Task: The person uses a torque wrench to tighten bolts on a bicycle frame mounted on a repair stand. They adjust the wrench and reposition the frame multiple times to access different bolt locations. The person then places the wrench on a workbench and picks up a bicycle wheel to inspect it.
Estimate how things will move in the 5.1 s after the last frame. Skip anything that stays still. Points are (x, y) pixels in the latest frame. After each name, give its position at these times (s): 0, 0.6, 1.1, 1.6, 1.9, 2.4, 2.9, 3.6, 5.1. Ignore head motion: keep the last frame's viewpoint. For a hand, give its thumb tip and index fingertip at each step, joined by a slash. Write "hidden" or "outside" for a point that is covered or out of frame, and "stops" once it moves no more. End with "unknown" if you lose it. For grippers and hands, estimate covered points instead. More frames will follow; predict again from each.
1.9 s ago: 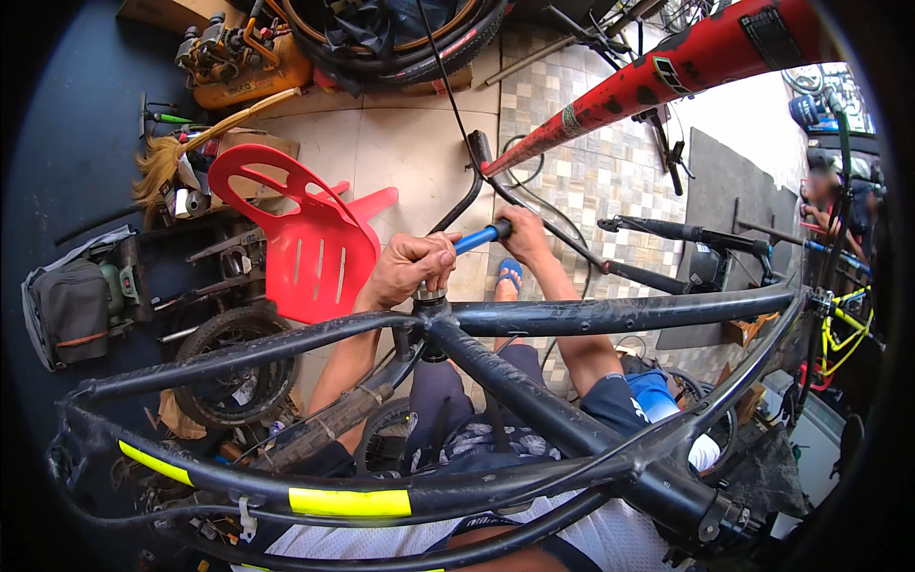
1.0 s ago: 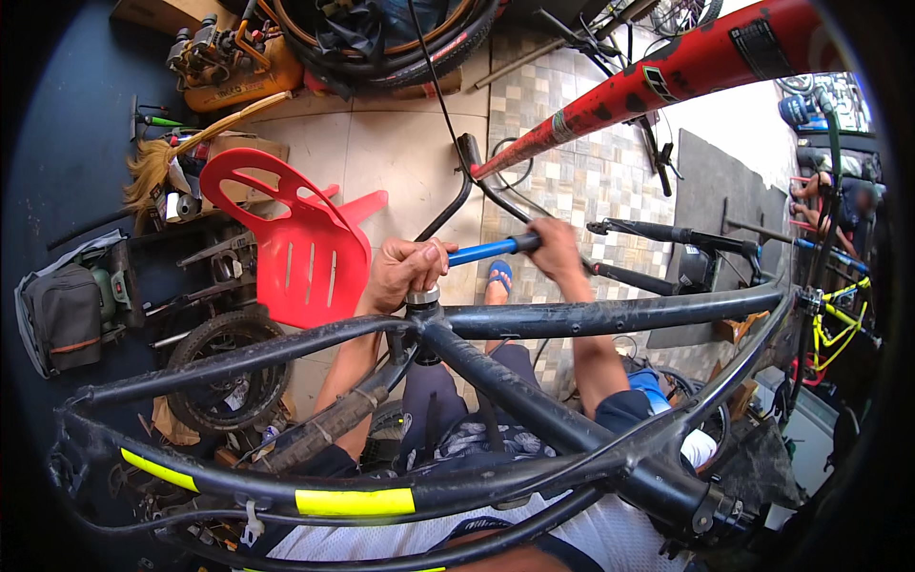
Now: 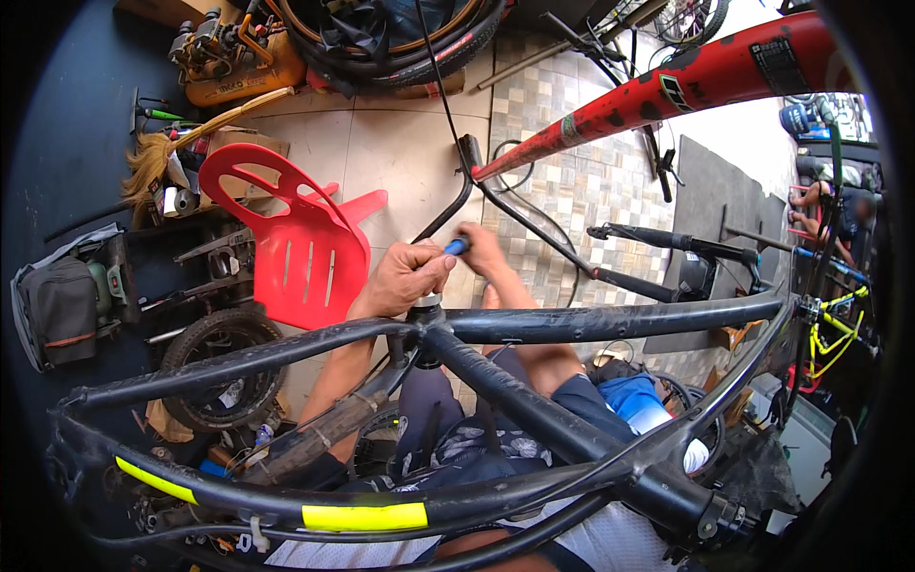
blue-handled torque wrench with socket: (452, 250) (490, 259) (484, 257) (445, 248) (499, 258) (454, 251) (459, 254) (461, 253) (449, 252)
left hand: (449, 253)/(428, 292) (440, 245)/(422, 287) (438, 249)/(423, 292) (446, 257)/(430, 295) (428, 246)/(415, 292) (442, 257)/(426, 296) stops
right hand: (459, 249)/(461, 237) (545, 250)/(541, 242) (541, 246)/(537, 240) (453, 246)/(453, 234) (565, 248)/(561, 242) (472, 246)/(471, 236) (482, 245)/(481, 237) (484, 246)/(484, 237) (458, 250)/(458, 240)

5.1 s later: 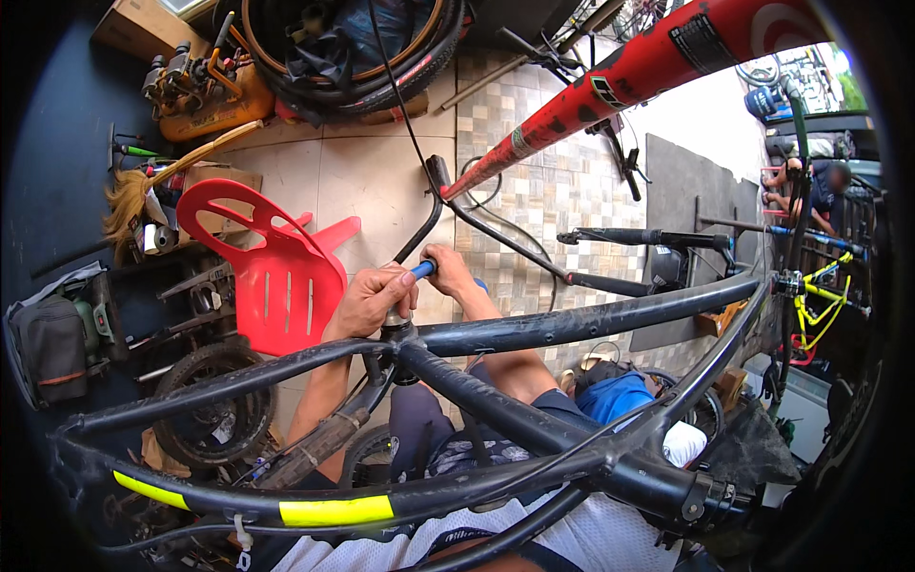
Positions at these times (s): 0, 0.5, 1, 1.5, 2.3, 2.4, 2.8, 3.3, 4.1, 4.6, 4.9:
blue-handled torque wrench with socket: (420, 272) (450, 274) (472, 275) (427, 273) (423, 268) (416, 268) (465, 274) (430, 270) (421, 272) (468, 275) (439, 267)
left hand: (410, 274)/(402, 315) (408, 273)/(400, 315) (398, 263)/(397, 312) (407, 266)/(412, 308) (409, 280)/(409, 315) (410, 281)/(410, 315) (388, 268)/(388, 315) (404, 273)/(413, 308) (420, 283)/(425, 306) (405, 271)/(408, 313) (422, 273)/(421, 309)
right hand: (430, 269)/(429, 259) (495, 265)/(492, 258) (528, 267)/(525, 261) (441, 273)/(441, 262) (438, 261)/(438, 251) (423, 266)/(422, 255) (530, 259)/(530, 253) (453, 266)/(455, 253) (427, 264)/(427, 255) (545, 258)/(545, 251) (449, 266)/(450, 255)

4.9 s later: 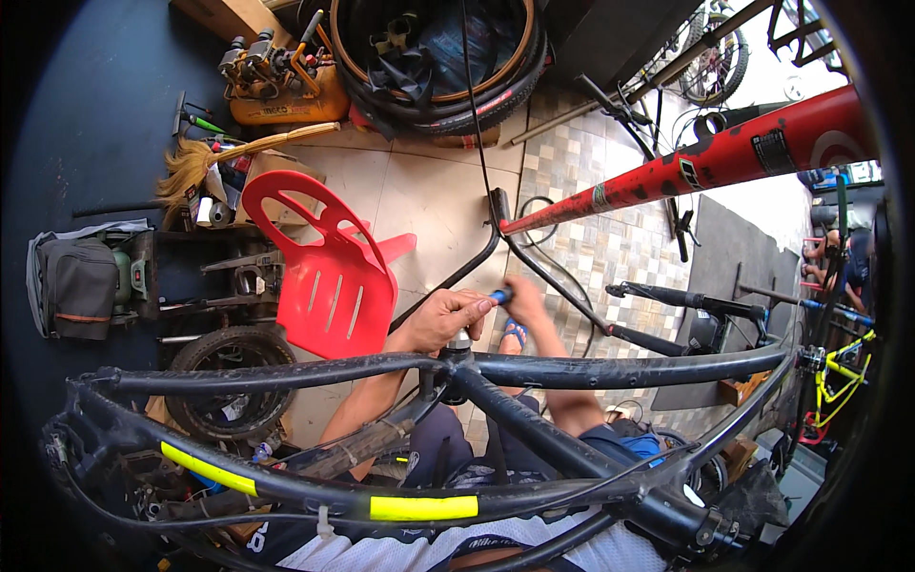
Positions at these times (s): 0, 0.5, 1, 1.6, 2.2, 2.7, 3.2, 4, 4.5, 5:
blue-handled torque wrench with socket: (495, 299) (522, 307) (467, 299) (521, 315) (512, 306) (471, 304) (524, 313) (520, 312) (460, 323) (503, 308)
left hand: (485, 303)/(477, 336) (477, 299)/(469, 337) (483, 303)/(470, 334) (472, 302)/(467, 341) (475, 303)/(466, 337) (482, 304)/(473, 333) (468, 293)/(461, 336) (467, 293)/(460, 336) (478, 301)/(473, 331) (475, 297)/(470, 335)
right hand: (501, 299)/(504, 289) (574, 304)/(573, 295) (467, 296)/(470, 286) (585, 312)/(582, 305) (550, 298)/(547, 291) (469, 298)/(472, 287) (592, 314)/(588, 304) (583, 308)/(579, 299) (456, 298)/(454, 288) (538, 306)/(534, 296)

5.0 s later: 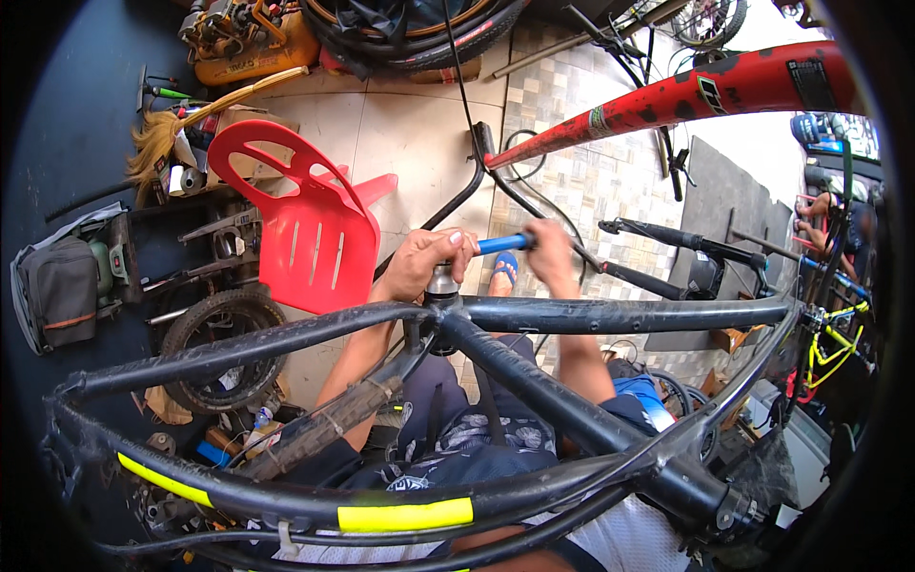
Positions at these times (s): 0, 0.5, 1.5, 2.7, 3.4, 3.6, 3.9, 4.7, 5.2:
blue-handled torque wrench with socket: (492, 246) (481, 241) (507, 250) (472, 240) (495, 246) (455, 235) (477, 242) (477, 243) (488, 246)
left hand: (460, 235)/(458, 278) (460, 237)/(462, 275) (451, 235)/(449, 280) (452, 234)/(458, 275) (439, 234)/(432, 279) (450, 240)/(446, 279) (441, 235)/(433, 278) stops
right hand: (529, 243)/(525, 232) (499, 239)/(493, 230) (562, 248)/(559, 238) (485, 238)/(479, 228) (545, 241)/(540, 232) (454, 237)/(452, 225) (500, 235)/(497, 226) (489, 245)/(497, 230) (522, 242)/(527, 232)

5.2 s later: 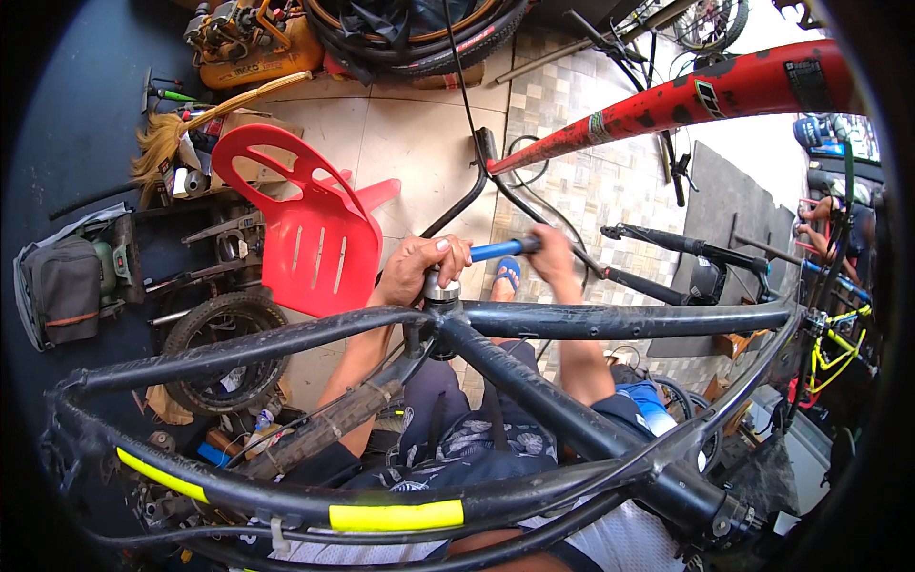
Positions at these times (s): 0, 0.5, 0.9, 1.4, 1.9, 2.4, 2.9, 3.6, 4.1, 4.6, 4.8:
blue-handled torque wrench with socket: (489, 252) (504, 253) (485, 249) (514, 258) (461, 241) (501, 254) (490, 250) (470, 244) (485, 252) stops
right hand: (523, 248)/(528, 238) (564, 246)/(566, 238) (518, 242)/(518, 232) (587, 250)/(585, 244) (465, 240)/(466, 227) (561, 245)/(559, 237) (536, 247)/(531, 236) (480, 242)/(478, 232) (525, 250)/(520, 240) (507, 249)/(513, 235) (519, 252)/(527, 239)

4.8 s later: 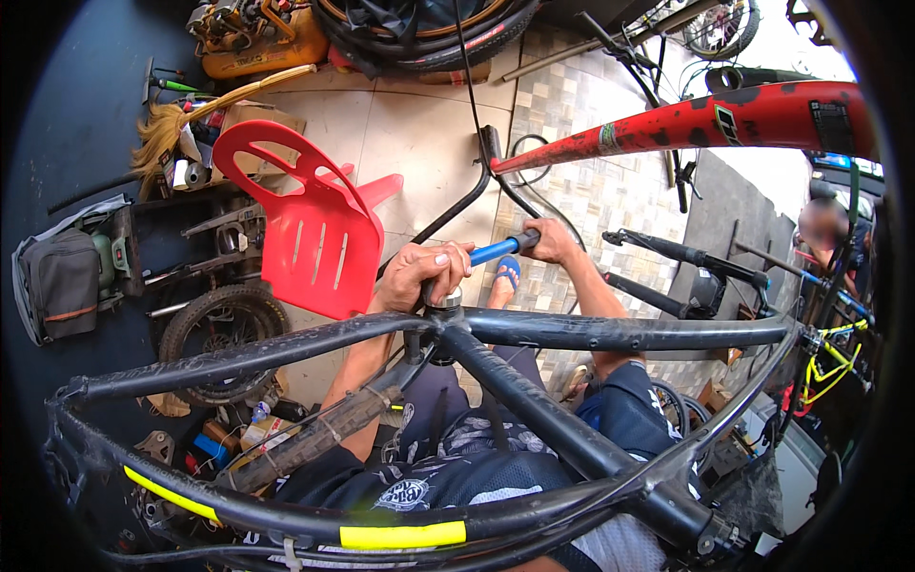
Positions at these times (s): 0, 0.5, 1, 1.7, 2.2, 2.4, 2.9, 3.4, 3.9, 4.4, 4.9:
blue-handled torque wrench with socket: (489, 252) (501, 257) (496, 253) (496, 258) (500, 259) (500, 259) (501, 260) (492, 255) (475, 245) (412, 294) (466, 384)
left hand: (445, 255)/(435, 299) (437, 252)/(420, 289) (442, 250)/(428, 291) (443, 251)/(429, 290) (444, 250)/(431, 289) (445, 250)/(433, 289) (443, 251)/(431, 290) (443, 245)/(428, 285) (414, 207)/(422, 229) (407, 285)/(416, 282) (375, 331)/(404, 326)
right hand: (520, 254)/(529, 242) (553, 262)/(564, 254) (532, 256)/(541, 247) (538, 262)/(549, 253) (550, 267)/(560, 257) (547, 264)/(557, 254) (551, 267)/(562, 257) (530, 260)/(540, 252) (524, 275)/(529, 263) (526, 346)/(532, 322) (542, 408)/(541, 383)

